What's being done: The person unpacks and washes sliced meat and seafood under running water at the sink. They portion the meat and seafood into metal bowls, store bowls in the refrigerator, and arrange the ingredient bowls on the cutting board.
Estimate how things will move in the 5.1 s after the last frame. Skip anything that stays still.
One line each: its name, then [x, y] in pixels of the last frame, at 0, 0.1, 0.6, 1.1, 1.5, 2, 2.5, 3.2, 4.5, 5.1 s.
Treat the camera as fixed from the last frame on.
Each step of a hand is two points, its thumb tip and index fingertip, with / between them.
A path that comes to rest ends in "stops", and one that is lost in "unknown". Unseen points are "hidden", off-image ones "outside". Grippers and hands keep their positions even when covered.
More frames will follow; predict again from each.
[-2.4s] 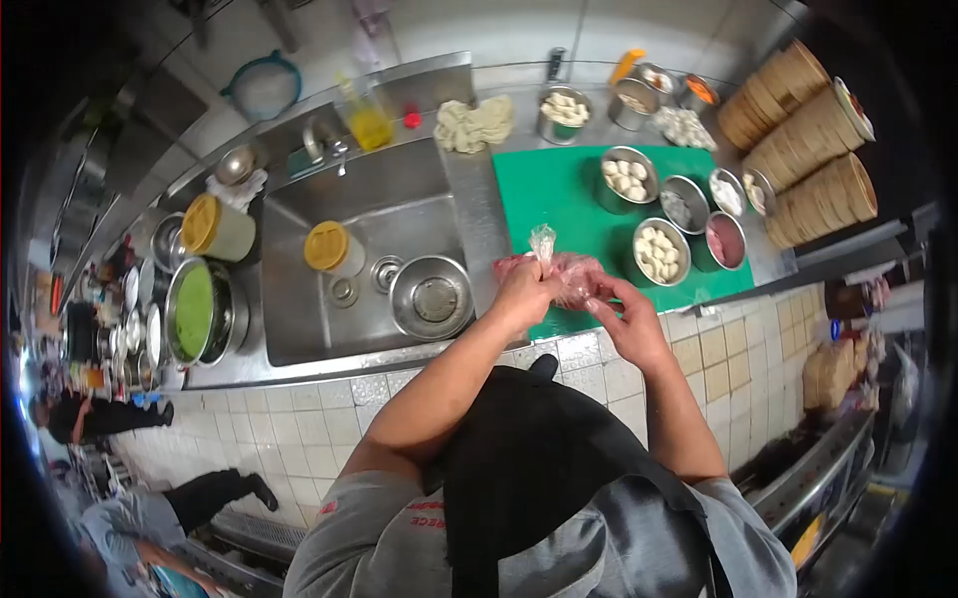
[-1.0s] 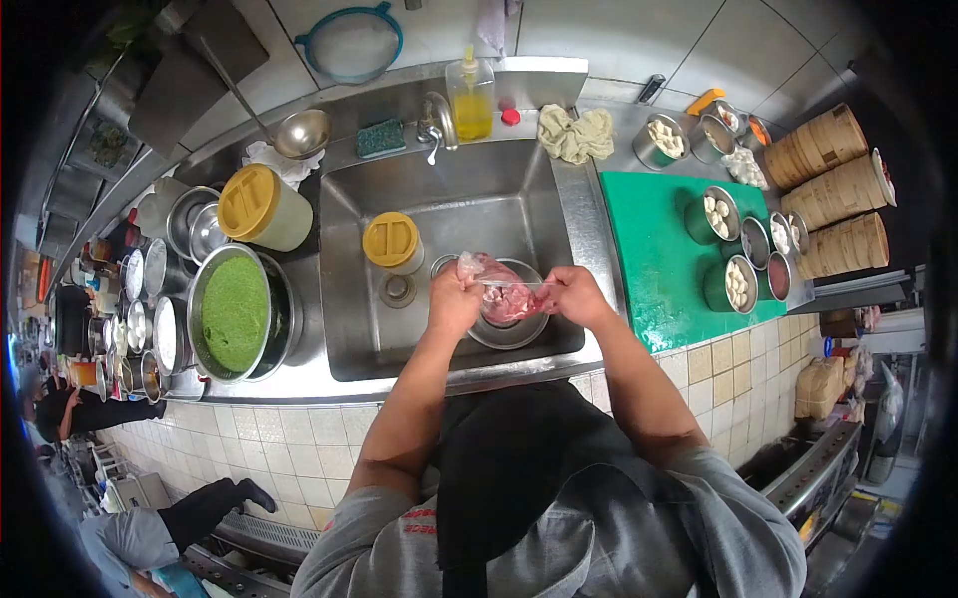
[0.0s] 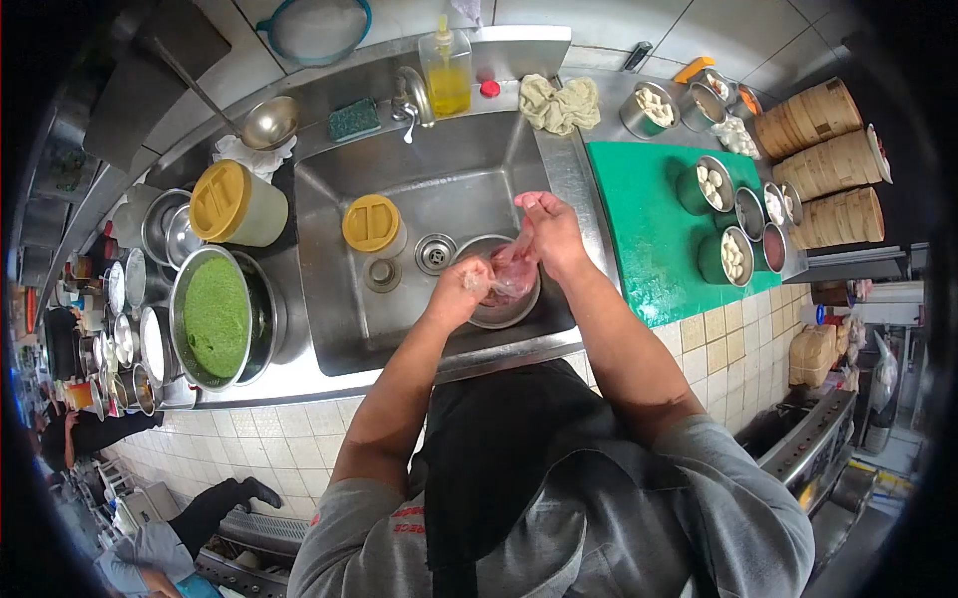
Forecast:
clear plastic bag: [510, 262] [510, 264] [506, 242] [674, 263] [778, 368] [733, 338] hidden hidden hidden hidden
large batch of sliced raw meat: [509, 278] [486, 287] stops
small steel bowl: [769, 248] [769, 248] [769, 248] [769, 248] [769, 248] [769, 248] [769, 248] [794, 275] [557, 297] [397, 301]
small clump of pink sliced meat: [771, 250] [771, 250] [771, 250] [771, 250] [771, 250] [771, 250] [771, 250] [799, 274] hidden [537, 268]
left hand: [487, 288]/[484, 283] [485, 282]/[484, 278] [514, 253]/[507, 248] [562, 275]/[557, 247] [652, 277]/[652, 256] [659, 270]/[649, 252] [657, 270]/[651, 251] [661, 278]/[648, 256] [572, 320]/[540, 254] [344, 324]/[368, 291]
right hand: [527, 197]/[517, 202] [522, 196]/[513, 202] [513, 251]/[516, 215] [696, 265]/[698, 244] [788, 381]/[784, 376] [742, 343]/[738, 335] [770, 299]/[775, 298] [795, 301]/[799, 302] [560, 263]/[522, 270] [551, 238]/[525, 237]

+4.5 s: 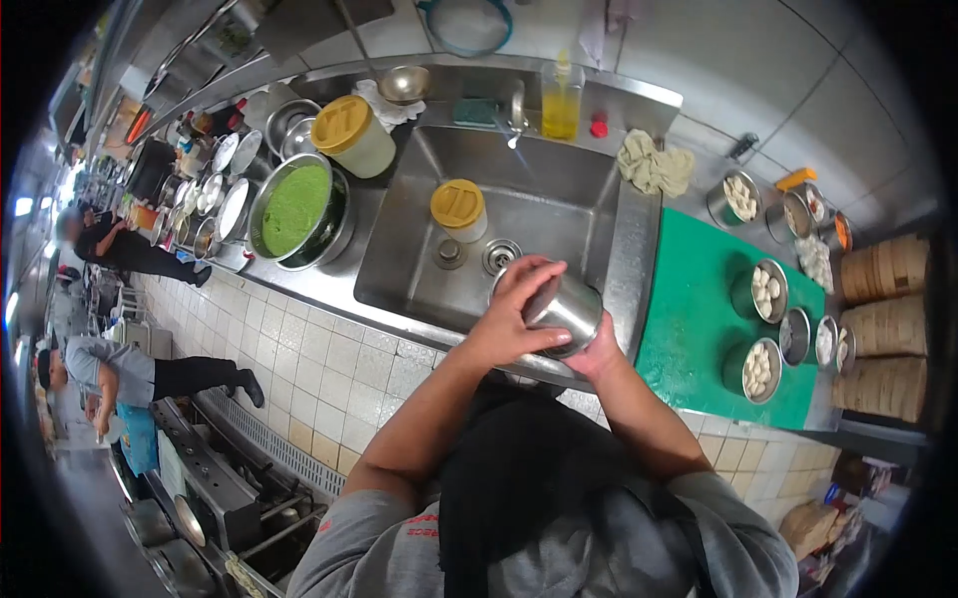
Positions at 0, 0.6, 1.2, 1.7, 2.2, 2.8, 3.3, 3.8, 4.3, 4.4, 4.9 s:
steel colander bowl: [509, 278] [509, 278] [509, 278] [509, 278] [509, 278] [509, 278] [509, 278] [509, 278] [509, 278] [509, 278] [527, 293]
small steel bowl: [563, 314] [436, 261] [422, 238] [438, 248] [423, 248] [491, 204] [498, 192] [491, 216] [520, 221] [523, 224] [502, 182]
small clump of pink sliced meat: hidden [563, 289] [569, 233] [682, 269] stops
left hand: [563, 337]/[559, 265] [386, 256]/[420, 243] [380, 225]/[414, 222] [398, 239]/[434, 238] [381, 245]/[422, 244] [455, 194]/[486, 203] [489, 190]/[488, 192] [482, 209]/[487, 222] [514, 204]/[508, 207] [517, 206]/[511, 210] [503, 210]/[507, 177]
right hand: [582, 290]/[547, 282] [582, 264]/[563, 255] [577, 204]/[573, 198] [626, 218]/[639, 208] [516, 141]/[524, 149] [511, 186]/[513, 194] [520, 148]/[535, 147] [523, 139]/[533, 133] [513, 239]/[517, 239] [502, 246]/[509, 244] [534, 258]/[539, 245]

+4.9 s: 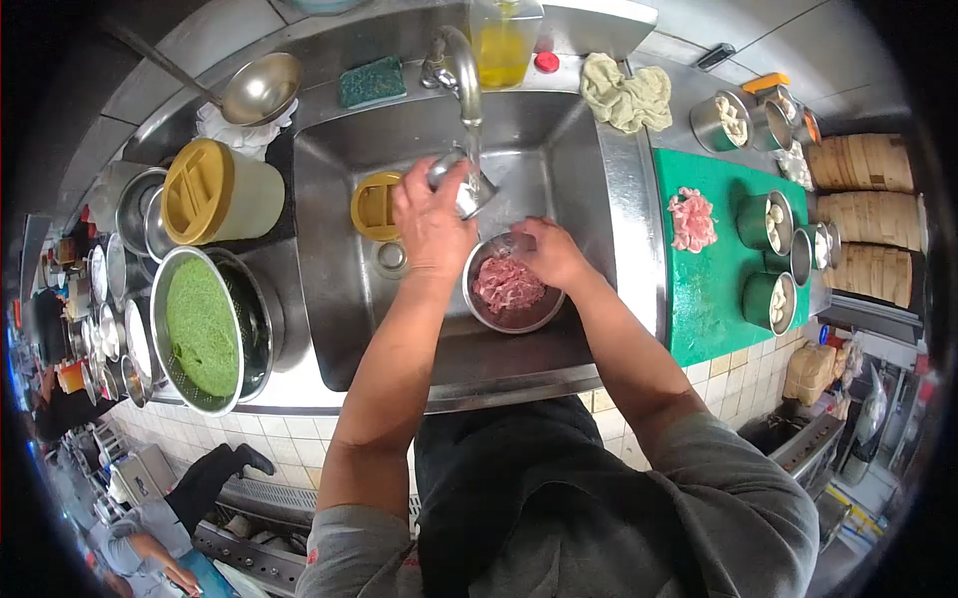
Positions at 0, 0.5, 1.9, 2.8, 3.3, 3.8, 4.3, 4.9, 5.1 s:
steel colander bowl: [513, 284] [513, 280] [476, 200] [481, 206] [467, 192] [470, 201] [469, 204] [501, 212] [496, 207]
large batch of sliced raw meat: [507, 284] [510, 281] [455, 200] [456, 211] [441, 191] [455, 207] [461, 213] [484, 217] [476, 226]
small steel bowl: [463, 185] [382, 206] [367, 205] stops
left hand: [467, 214]/[461, 169] [375, 234]/[367, 217] [449, 250]/[436, 220] [451, 258]/[442, 220] [440, 248]/[432, 211] [443, 249]/[432, 218] [442, 258]/[431, 222] [458, 258]/[451, 224] [459, 253]/[452, 221]
right hand: [517, 251]/[516, 230] [541, 279]/[552, 278] [435, 228]/[434, 176] [469, 241]/[479, 191] [466, 196]/[474, 151] [463, 225]/[468, 168] [473, 215]/[463, 190] [474, 179]/[488, 159] [448, 243]/[452, 204]

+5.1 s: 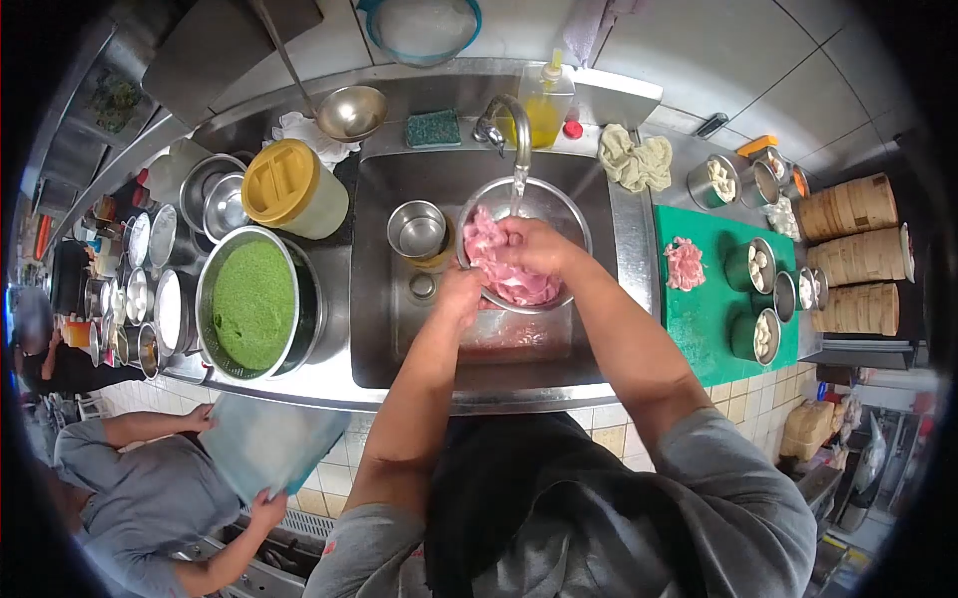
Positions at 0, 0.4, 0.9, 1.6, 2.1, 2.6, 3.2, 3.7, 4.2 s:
steel colander bowl: [524, 244] [521, 251] [527, 238] [518, 248] [512, 242] [509, 258] [543, 256] [540, 286] [581, 324]
large batch of sliced raw meat: [506, 259] [511, 249] [512, 242] [521, 248] [505, 244] [509, 261] [545, 259] [541, 288] [582, 324]
left hand: [492, 275]/[488, 251] [492, 285]/[483, 253] [492, 268]/[481, 232] [489, 280]/[480, 249] [484, 278]/[475, 249] [482, 287]/[470, 258] [498, 218]/[489, 196] [501, 145]/[499, 147] [488, 145]/[496, 152]
right hand: [489, 260]/[492, 235] [537, 233]/[534, 201] [507, 237]/[531, 212] [504, 296]/[482, 265] [522, 244]/[519, 212] [492, 190]/[487, 187] [577, 293]/[573, 289] [575, 320]/[568, 318] [618, 359]/[609, 359]

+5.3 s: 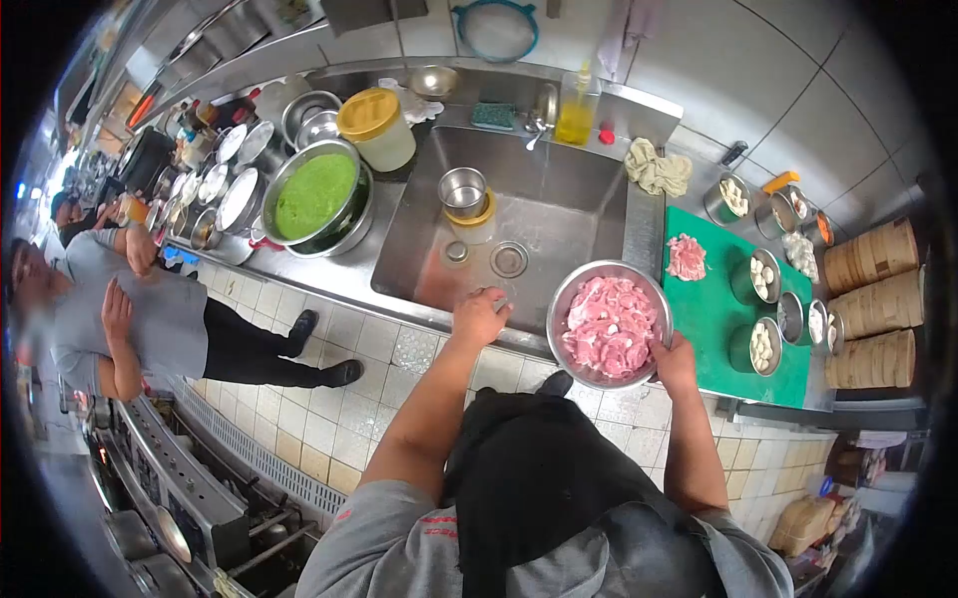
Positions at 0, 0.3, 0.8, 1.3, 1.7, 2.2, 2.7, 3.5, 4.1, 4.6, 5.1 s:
large batch of sliced raw meat: [609, 324] [608, 325] [604, 329] [595, 335] [591, 328] [582, 328] [590, 335] [595, 329] [589, 326] [588, 322] [594, 318]
left hand: [509, 308]/[499, 294] [568, 327]/[551, 302] [570, 344]/[558, 315] [565, 345]/[563, 317] [567, 348]/[567, 321] [567, 342]/[561, 318] [570, 341]/[563, 318] [563, 348]/[559, 315] [561, 345]/[556, 319] [560, 345]/[554, 316] [577, 343]/[572, 316]
right hand: [653, 340]/[658, 337] [654, 333]/[660, 328] [606, 317]/[621, 281] [595, 354]/[585, 316] [617, 331]/[584, 307] [595, 337]/[592, 297] [573, 333]/[560, 292] [606, 354]/[579, 329] [606, 317]/[601, 279] [602, 348]/[592, 312] [617, 323]/[596, 289]

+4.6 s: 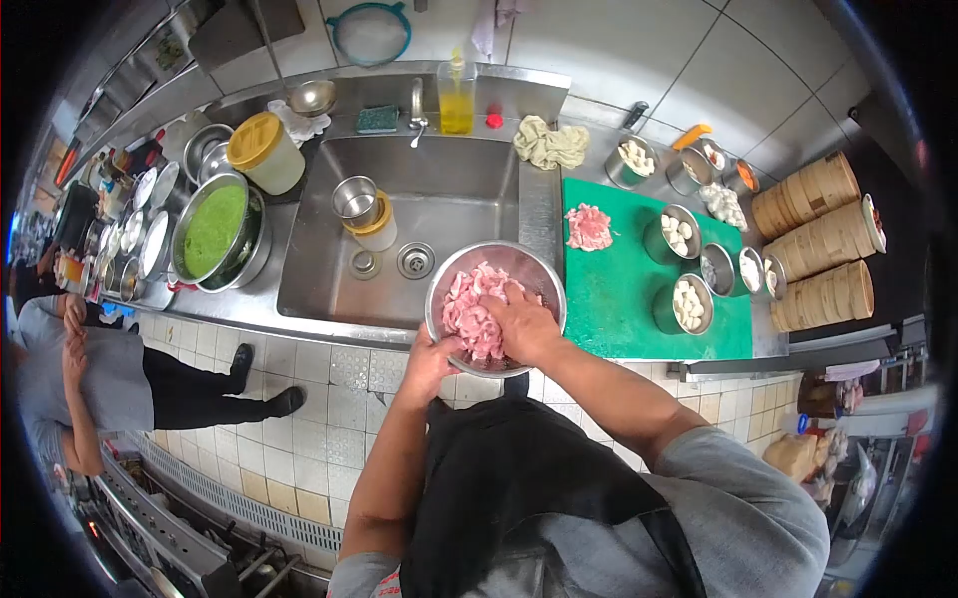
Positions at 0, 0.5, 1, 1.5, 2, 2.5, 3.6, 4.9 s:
left hand: [458, 339]/[450, 310] [473, 335]/[467, 307] [464, 340]/[457, 315] [471, 342]/[473, 326] [461, 336]/[455, 308] [477, 338]/[465, 309] [471, 339]/[459, 310] [462, 325]/[457, 300]
right hand: [505, 335]/[487, 299] [511, 307]/[482, 275] [506, 331]/[495, 293] [477, 332]/[476, 276] [516, 332]/[482, 300] [511, 314]/[506, 283] [483, 320]/[469, 282] [515, 315]/[510, 265]

